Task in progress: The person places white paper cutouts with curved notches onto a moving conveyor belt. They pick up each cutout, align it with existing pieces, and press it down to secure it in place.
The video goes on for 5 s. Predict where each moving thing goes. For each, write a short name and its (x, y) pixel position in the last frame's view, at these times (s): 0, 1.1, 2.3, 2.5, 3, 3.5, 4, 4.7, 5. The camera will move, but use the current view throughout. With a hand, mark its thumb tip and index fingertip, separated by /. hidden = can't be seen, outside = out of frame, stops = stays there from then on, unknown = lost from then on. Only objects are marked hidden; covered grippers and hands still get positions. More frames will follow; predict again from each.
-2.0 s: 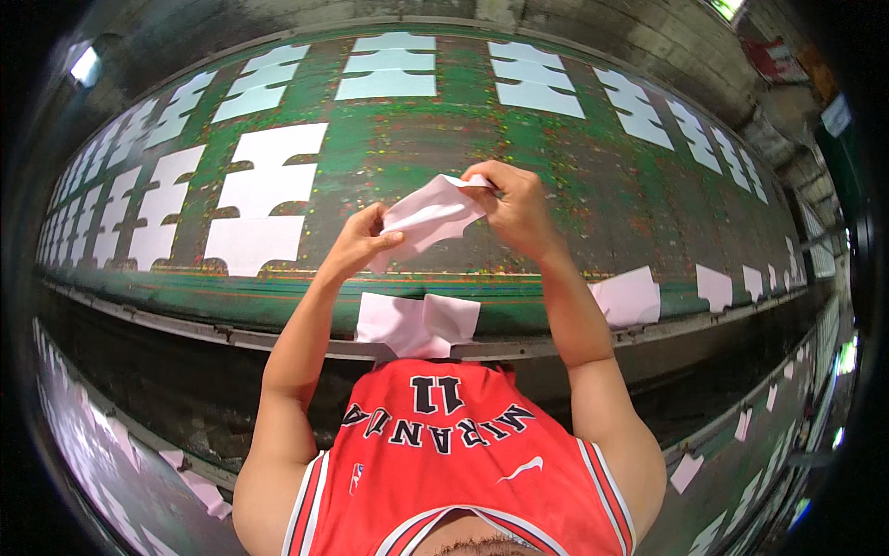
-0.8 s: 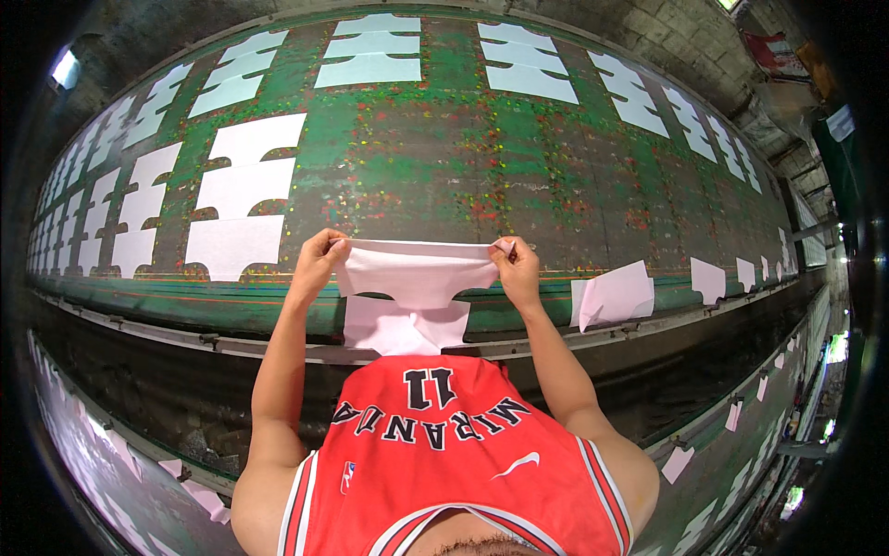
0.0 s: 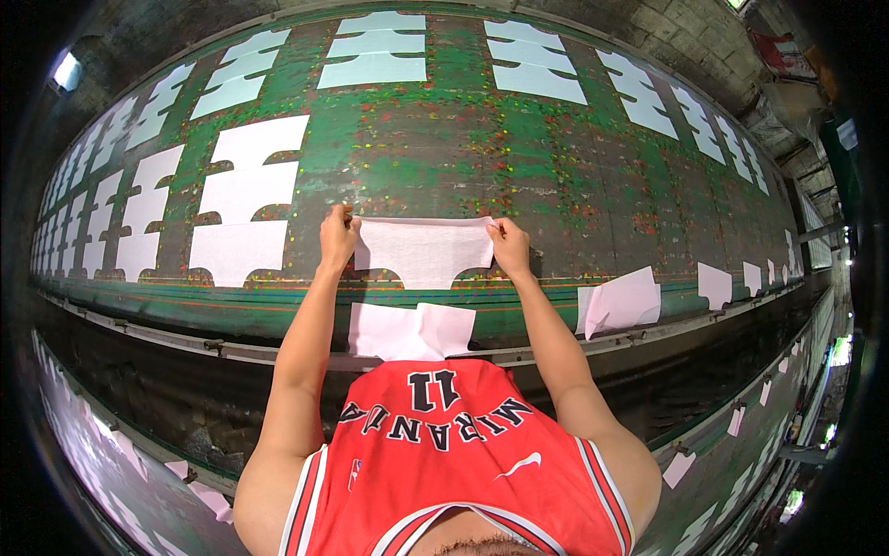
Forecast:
left hand: (357, 220)/(350, 209) (422, 246)/(406, 218) (372, 232)/(363, 231) (368, 229)/(360, 227) (362, 230)/(355, 223) (366, 227)/(359, 214) (406, 248)/(389, 222) (490, 252)/(477, 219) (370, 269)/(366, 252)
right hand: (490, 226)/(493, 224) (492, 225)/(498, 230) (496, 225)/(501, 225) (493, 226)/(498, 225) (506, 225)/(510, 227) (499, 222)/(502, 224) (497, 222)/(501, 224) (510, 228)/(513, 231) (467, 306)/(477, 298)

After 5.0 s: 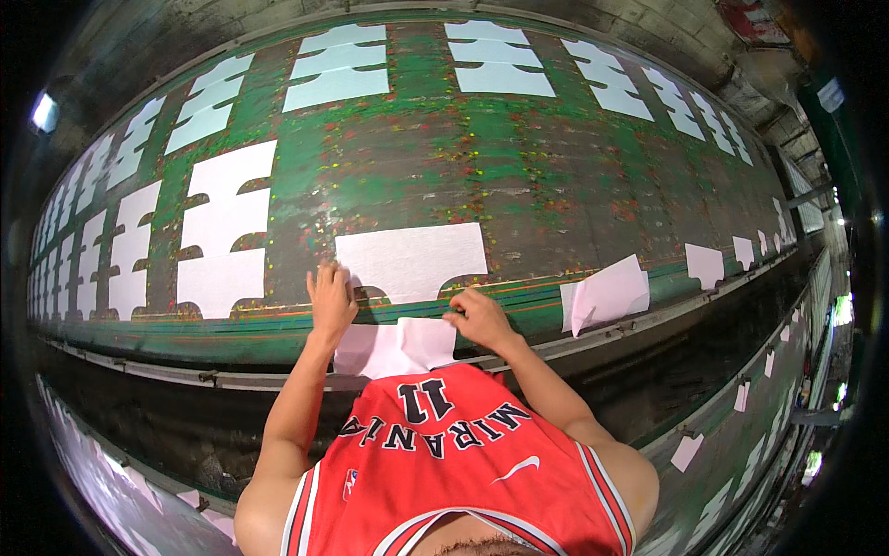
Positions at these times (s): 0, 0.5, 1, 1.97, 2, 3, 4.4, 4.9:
white notched cutout: (421, 342) (404, 331) (417, 321) (417, 344) (416, 344) (402, 199) (385, 188) (388, 170)
white notched cutout: (367, 349) (393, 350) (409, 338) (408, 312) stops
left hand: (349, 288)/(344, 272) (339, 314)/(334, 312) (341, 313)/(335, 310) (357, 371)/(354, 364) (358, 375)/(354, 367) (334, 184)/(333, 171) (454, 191)/(430, 165) (395, 230)/(401, 202)
right hand: (448, 317)/(457, 307) (455, 323)/(461, 313) (497, 307)/(496, 282) (466, 306)/(465, 301) (470, 309)/(469, 303) (460, 172)/(464, 165) (456, 160)/(467, 148) (477, 243)/(478, 238)

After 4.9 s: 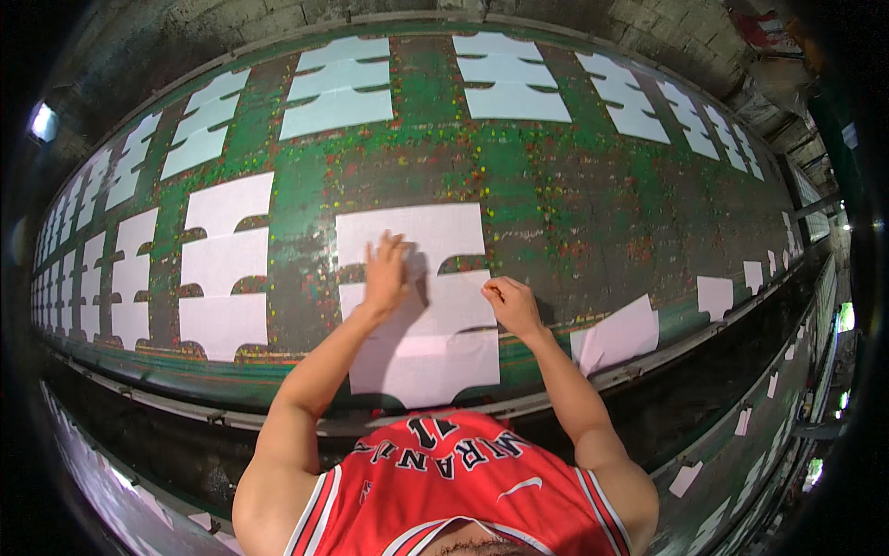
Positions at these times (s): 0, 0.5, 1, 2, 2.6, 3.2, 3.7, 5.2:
white notched cutout: (425, 367) (421, 372) (399, 354) (434, 263) (405, 182) (406, 178) (398, 178) (407, 173)
left hand: (401, 273)/(407, 245) (352, 344)/(353, 337) (322, 302)/(330, 293) (384, 270)/(384, 266) (344, 168)/(338, 160) (348, 171)/(339, 155) (475, 182)/(459, 155) (446, 359)/(488, 355)
right hand: (487, 292)/(488, 286) (480, 334)/(481, 331) (460, 388)/(453, 374) (481, 193)/(491, 191) (462, 159)/(468, 160) (462, 153)/(467, 153) (462, 140)/(468, 144) (452, 387)/(460, 346)

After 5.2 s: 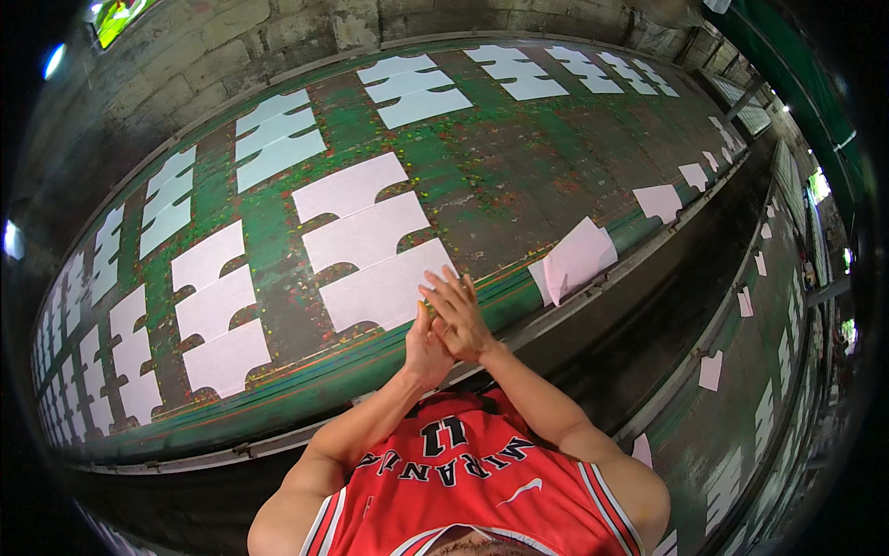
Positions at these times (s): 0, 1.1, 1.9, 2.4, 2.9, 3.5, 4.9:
white notched cutout: (576, 259) (563, 265) (566, 292) (568, 290) (606, 258) (603, 201) (573, 216)
left hand: (419, 302)/(456, 293) (529, 285)/(523, 278) (503, 318)/(507, 312) (504, 300)/(507, 294) (539, 268)/(537, 263) (529, 213)/(526, 214) (496, 226)/(492, 224)
right hand: (432, 322)/(426, 286) (580, 228)/(580, 226) (598, 267)/(593, 263) (597, 273)/(598, 269) (621, 248)/(621, 242) (612, 188)/(615, 187) (578, 194)/(579, 193)

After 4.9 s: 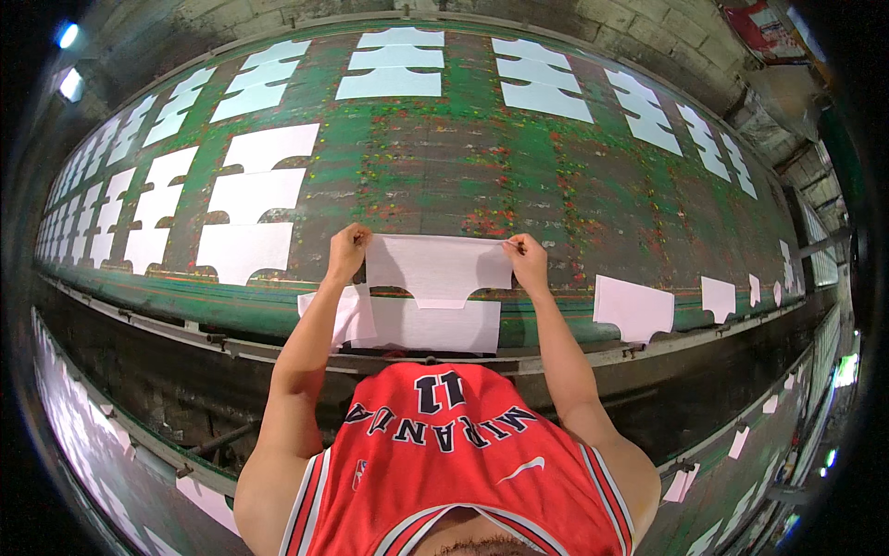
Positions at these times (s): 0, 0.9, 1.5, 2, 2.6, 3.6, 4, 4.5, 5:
white notched cutout: (439, 267) (434, 255) (440, 253) (426, 249) (436, 242) stops
white notched cutout: (433, 327) (433, 327) (433, 327) (433, 327) (433, 327) (443, 277) (437, 237) (438, 194) (439, 194)
left hand: (369, 236)/(367, 233) (368, 222)/(360, 212) (406, 249)/(394, 225) (500, 263)/(488, 233) (392, 298)/(398, 288) (392, 271)/(389, 263) (362, 212)/(363, 208) (379, 174)/(376, 167) (379, 177)/(377, 164)
right hand: (505, 244)/(509, 243) (500, 233)/(505, 234) (499, 230)/(502, 231) (502, 223)/(505, 226) (492, 293)/(497, 287) (517, 265)/(519, 253) (509, 216)/(514, 213) (500, 180)/(501, 177) (496, 177)/(498, 175)

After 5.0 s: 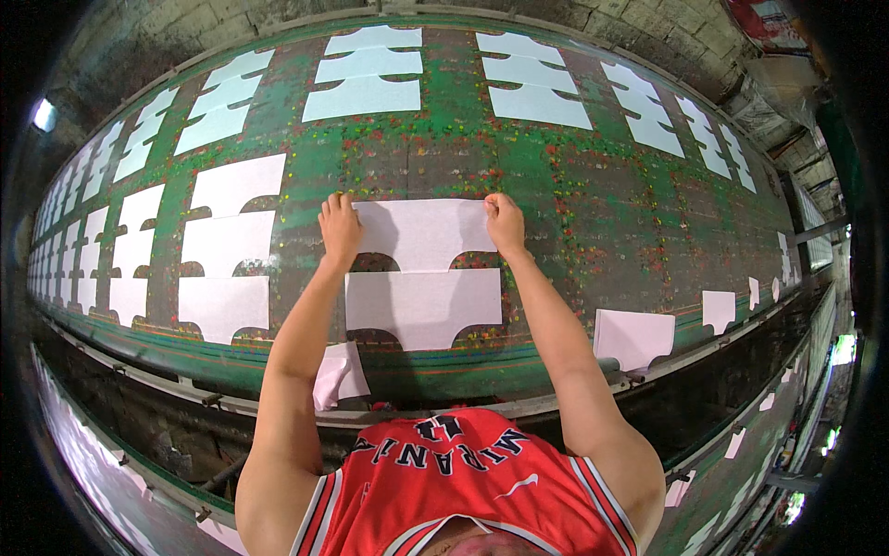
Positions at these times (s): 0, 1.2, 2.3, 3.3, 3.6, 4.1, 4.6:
white notched cutout: (424, 231) (426, 257) stops
white notched cutout: (340, 374) (340, 374) (428, 349) (460, 341) (430, 347) (415, 342) (423, 229)
left hand: (357, 212)/(353, 198) (336, 253)/(318, 233) (425, 356)/(412, 341) (397, 335)/(408, 334) (389, 348)/(392, 347) (342, 325)/(354, 336) (347, 208)/(344, 211)
right hand: (487, 204)/(489, 201) (508, 261)/(511, 259) (442, 340)/(438, 333) (418, 361)/(412, 356) (461, 314)/(453, 299) (467, 314)/(467, 310) (489, 207)/(491, 202)

